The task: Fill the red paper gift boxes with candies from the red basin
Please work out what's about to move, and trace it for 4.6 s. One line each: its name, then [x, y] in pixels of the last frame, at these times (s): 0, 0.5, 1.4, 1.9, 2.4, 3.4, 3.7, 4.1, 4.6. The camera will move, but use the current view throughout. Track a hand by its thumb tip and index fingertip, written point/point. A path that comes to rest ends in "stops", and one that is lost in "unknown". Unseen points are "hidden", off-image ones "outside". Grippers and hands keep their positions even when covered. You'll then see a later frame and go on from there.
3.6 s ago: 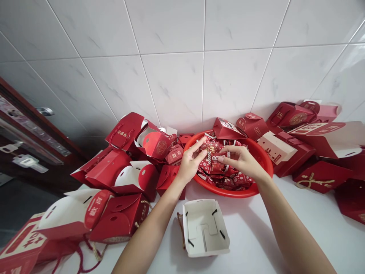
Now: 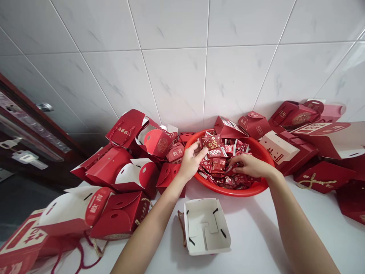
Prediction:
red candy packet with white cartoon and white ends: hidden [232, 153] [237, 157] [236, 151] [238, 146] [231, 145] [231, 146] [230, 140] [223, 144]
right hand: [232, 169]/[229, 171] [231, 146]/[238, 153] [233, 144]/[235, 151] [231, 152]/[229, 145] [233, 145]/[239, 144] [225, 141]/[224, 147] [226, 147]/[226, 145] [235, 139]/[235, 137] [225, 143]/[227, 142]

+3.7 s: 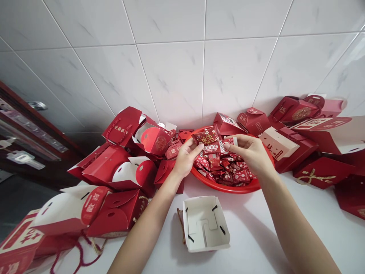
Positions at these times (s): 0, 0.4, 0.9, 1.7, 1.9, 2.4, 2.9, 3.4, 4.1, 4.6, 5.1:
dark red candy packet with gold lettering: [207, 136] [208, 137] [206, 137] [208, 138] [208, 136] [207, 137] [208, 138] [207, 139] [205, 140] [209, 142] [209, 159]
red candy packet with checkered ends: [212, 148] [215, 151] [214, 153] [214, 153] [212, 152] [209, 152] [209, 155] [210, 156] [209, 158] [211, 162] [204, 181]
red candy packet with white cartoon and white ends: [229, 142] [228, 137] [221, 141] [222, 140] [222, 139] [222, 141] [223, 141] [222, 143] [222, 147] [227, 146] [228, 159]
left hand: [206, 144]/[206, 137] [210, 146]/[211, 138] [211, 146]/[209, 134] [209, 147]/[207, 135] [208, 145]/[206, 134] [207, 143]/[209, 142] [208, 145]/[208, 150] [210, 146]/[208, 152] [211, 147]/[201, 156] [213, 148]/[205, 157] [215, 157]/[211, 165]
right hand: [224, 144]/[225, 142] [233, 135]/[234, 133] [223, 139]/[226, 139] [225, 137]/[227, 139] [226, 136]/[228, 138] [226, 138]/[227, 140] [225, 138]/[228, 139] [225, 139]/[223, 136] [217, 149]/[215, 138] [225, 150]/[224, 141] [218, 170]/[220, 154]

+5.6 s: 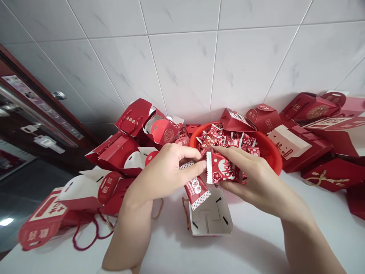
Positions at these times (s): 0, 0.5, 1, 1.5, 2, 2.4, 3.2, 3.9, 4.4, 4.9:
red paper gift box with white interior and rope handle: [210, 214] [208, 220] [203, 214] [205, 215] [211, 213] [209, 214] [206, 214] [209, 214] [212, 212] [219, 209]
dark red candy packet with gold lettering: [204, 164] [189, 190] [201, 209] [211, 205] stops
red candy packet with checkered ends: [197, 191] [177, 214] [171, 211] [171, 212] [175, 211] [174, 211] [173, 212] [175, 212] [176, 213] [211, 163]
red candy packet with white cartoon and white ends: [221, 169] [213, 209] [203, 211] [208, 203] [218, 193] [205, 199] [205, 225] [206, 221] [214, 222] [214, 222]
left hand: [205, 164]/[194, 178] [190, 201]/[189, 213] [186, 202]/[183, 192] [186, 201]/[183, 193] [193, 203]/[192, 199] [191, 204]/[191, 201] [189, 208]/[194, 199] [190, 209]/[196, 202] [191, 208]/[197, 195] [217, 144]/[218, 153]
right hand: [221, 177]/[209, 151] [223, 209]/[203, 203] [215, 205]/[206, 210] [219, 202]/[202, 196] [220, 205]/[208, 187] [211, 215]/[198, 195] [215, 226]/[214, 232] [215, 226]/[216, 231] [237, 209]/[217, 209] [211, 172]/[210, 171]

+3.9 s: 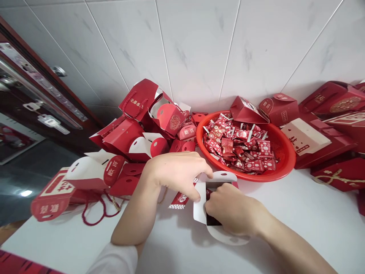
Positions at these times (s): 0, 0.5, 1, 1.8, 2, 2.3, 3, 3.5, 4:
red paper gift box with white interior and rope handle: [217, 204] [220, 202] [228, 200] stops
red candy packet with checkered ends: [181, 199] [181, 199] [224, 152] [222, 135] [224, 135] [223, 135] [223, 138] stops
red candy packet with white cartoon and white ends: [211, 209] [221, 212] stops
left hand: [197, 197]/[202, 191] [198, 196]/[204, 184] [234, 132]/[231, 142] [212, 123]/[202, 142] [214, 126]/[201, 147] [215, 127]/[203, 146] [218, 129]/[213, 143] [218, 130]/[210, 144] [219, 130]/[209, 145]
right hand: [219, 215]/[219, 219] [244, 200]/[223, 199] [223, 162]/[220, 161] [261, 140]/[256, 143] [254, 154]/[248, 152] [248, 159]/[245, 155] [249, 152]/[242, 148] [239, 156]/[234, 159] [239, 163]/[229, 156]

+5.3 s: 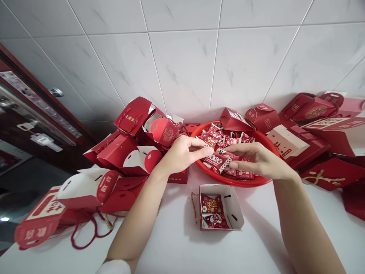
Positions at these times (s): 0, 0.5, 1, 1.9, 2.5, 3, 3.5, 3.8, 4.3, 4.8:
red paper gift box with white interior and rope handle: [220, 209] [220, 209] [220, 209] [220, 209] [214, 224] [216, 221] [223, 222] [227, 222] [225, 217] [221, 220]
red candy packet with checkered ends: [216, 161] [216, 163] [214, 173] [207, 199] [198, 222] [202, 216] [213, 215] [216, 215] [219, 216] hidden
small red candy packet with white label and black characters: [228, 155] [226, 156] [224, 158] [246, 207] [258, 239] [251, 228] [246, 223] [243, 219] [242, 219] [226, 207]
left hand: [216, 149]/[203, 162] [217, 152]/[211, 162] [215, 163]/[212, 169] [209, 183]/[214, 191] [201, 209]/[194, 220] [201, 202]/[187, 216] [207, 210]/[196, 218] [214, 217]/[212, 229] [208, 202]/[214, 212] [216, 206]/[212, 212]
right hand: [229, 166]/[220, 156] [229, 166]/[224, 157] [229, 161]/[222, 156] [252, 206]/[242, 203] [264, 235]/[250, 242] [261, 227]/[252, 235] unknown

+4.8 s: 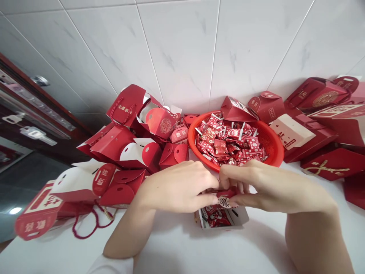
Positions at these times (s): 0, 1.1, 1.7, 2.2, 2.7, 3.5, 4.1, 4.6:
red paper gift box with white interior and rope handle: [221, 213] [228, 207] [227, 207] [214, 204] [209, 205] [207, 215] [214, 214] [218, 220]
small red candy packet with white label and black characters: [226, 200] [222, 215] [221, 216] [213, 207] hidden hidden hidden hidden
left hand: [215, 199]/[211, 205] [215, 204]/[218, 211] [208, 212]/[208, 216] [194, 194]/[201, 185] [208, 193]/[204, 182] [206, 201]/[204, 188] [220, 233]/[216, 192] [217, 223]/[222, 201]
right hand: [230, 196]/[229, 197] [241, 194]/[243, 203] [242, 197]/[242, 205] [246, 200]/[238, 203] [231, 206]/[221, 209] [222, 228]/[209, 189] [224, 212]/[223, 181] [227, 220]/[218, 202]

